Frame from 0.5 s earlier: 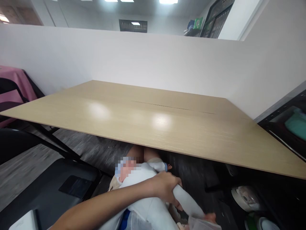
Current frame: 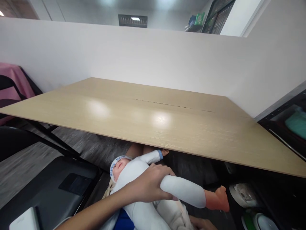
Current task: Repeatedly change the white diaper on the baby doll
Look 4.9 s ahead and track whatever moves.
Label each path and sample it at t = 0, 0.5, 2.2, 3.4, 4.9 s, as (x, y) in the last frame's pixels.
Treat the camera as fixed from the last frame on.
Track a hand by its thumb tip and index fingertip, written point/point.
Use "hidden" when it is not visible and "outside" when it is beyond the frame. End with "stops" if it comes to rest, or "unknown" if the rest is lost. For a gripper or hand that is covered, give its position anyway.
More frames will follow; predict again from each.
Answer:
baby doll in white outfit: (143, 195) (140, 200) (151, 195) (162, 117) (161, 99)
white diaper with orange print: hidden (155, 156) hidden hidden (160, 174)
left hand: (179, 202)/(176, 181) (172, 226)/(177, 200) (128, 182)/(129, 171) (142, 111)/(139, 109) (140, 98)/(138, 93)

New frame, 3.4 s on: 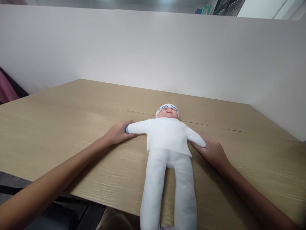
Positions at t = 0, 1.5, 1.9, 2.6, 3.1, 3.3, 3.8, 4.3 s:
baby doll in white outfit: (168, 146) (166, 117) stops
white diaper with orange print: hidden (164, 219) (164, 219) (160, 225) outside outside outside (154, 200)
left hand: (138, 134)/(134, 129) (135, 113)/(133, 105) outside outside unknown
right hand: (192, 139)/(190, 136) (191, 124)/(197, 115) outside outside unknown

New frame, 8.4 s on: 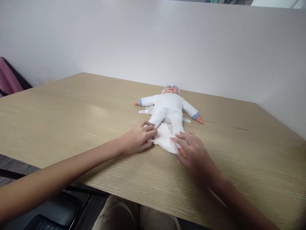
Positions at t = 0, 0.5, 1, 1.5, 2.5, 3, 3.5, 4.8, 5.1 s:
white diaper with orange print: (164, 133) (172, 114) (168, 120) (168, 126) (168, 130) (168, 131) (168, 126) (165, 129) (166, 129)
left hand: (154, 142)/(154, 141) (167, 96)/(164, 100) (167, 101)/(164, 107) (165, 103)/(163, 104) (186, 130)/(184, 119) (186, 129)/(188, 112) (147, 118)/(147, 115) (156, 105)/(147, 114) (164, 107)/(158, 115)
right hand: (176, 148)/(170, 140) (186, 105)/(183, 109) (178, 109)/(176, 113) (190, 120)/(191, 122) (186, 118)/(190, 125) (182, 131)/(179, 118) (184, 123)/(180, 117) (151, 119)/(153, 113) (156, 117)/(155, 104)

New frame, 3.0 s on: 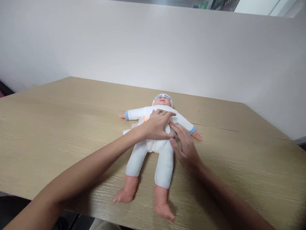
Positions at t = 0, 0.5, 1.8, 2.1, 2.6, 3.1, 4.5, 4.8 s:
left hand: (176, 135)/(177, 117) (136, 124)/(136, 121) (143, 112)/(134, 121) (152, 113)/(146, 122) (146, 114)/(146, 115) (148, 113)/(147, 118) (152, 146)/(146, 147) (151, 145)/(147, 147)
right hand: (172, 138)/(169, 124) (172, 129)/(168, 123) (140, 126)/(142, 119) (144, 124)/(144, 110) (151, 117)/(146, 113) (154, 119)/(149, 115) (160, 154)/(158, 150) (158, 156)/(158, 151)

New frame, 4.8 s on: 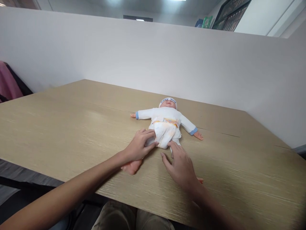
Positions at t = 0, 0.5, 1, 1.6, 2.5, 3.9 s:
baby doll in white outfit: (165, 126) (165, 126) (165, 126) (165, 126) (165, 128) outside
white diaper with orange print: (165, 132) (164, 133) (164, 134) (163, 134) (165, 134) outside
left hand: (159, 142)/(155, 144) (158, 141)/(152, 134) (159, 138)/(158, 138) (160, 139)/(161, 138) (149, 120)/(148, 112) outside
right hand: (165, 152)/(165, 148) (169, 145)/(175, 144) (166, 143)/(168, 148) (167, 142)/(165, 144) (185, 129)/(188, 122) outside

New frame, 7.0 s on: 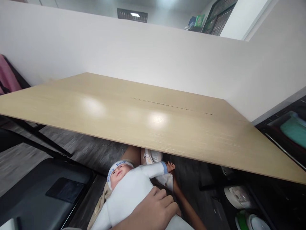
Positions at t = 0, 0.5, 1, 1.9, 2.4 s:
baby doll in white outfit: (141, 203) (141, 204) (141, 204) (135, 203) (133, 206)
left hand: (175, 216)/(173, 212) (173, 220)/(172, 211) (176, 219)/(174, 212) (165, 226)/(170, 225) unknown

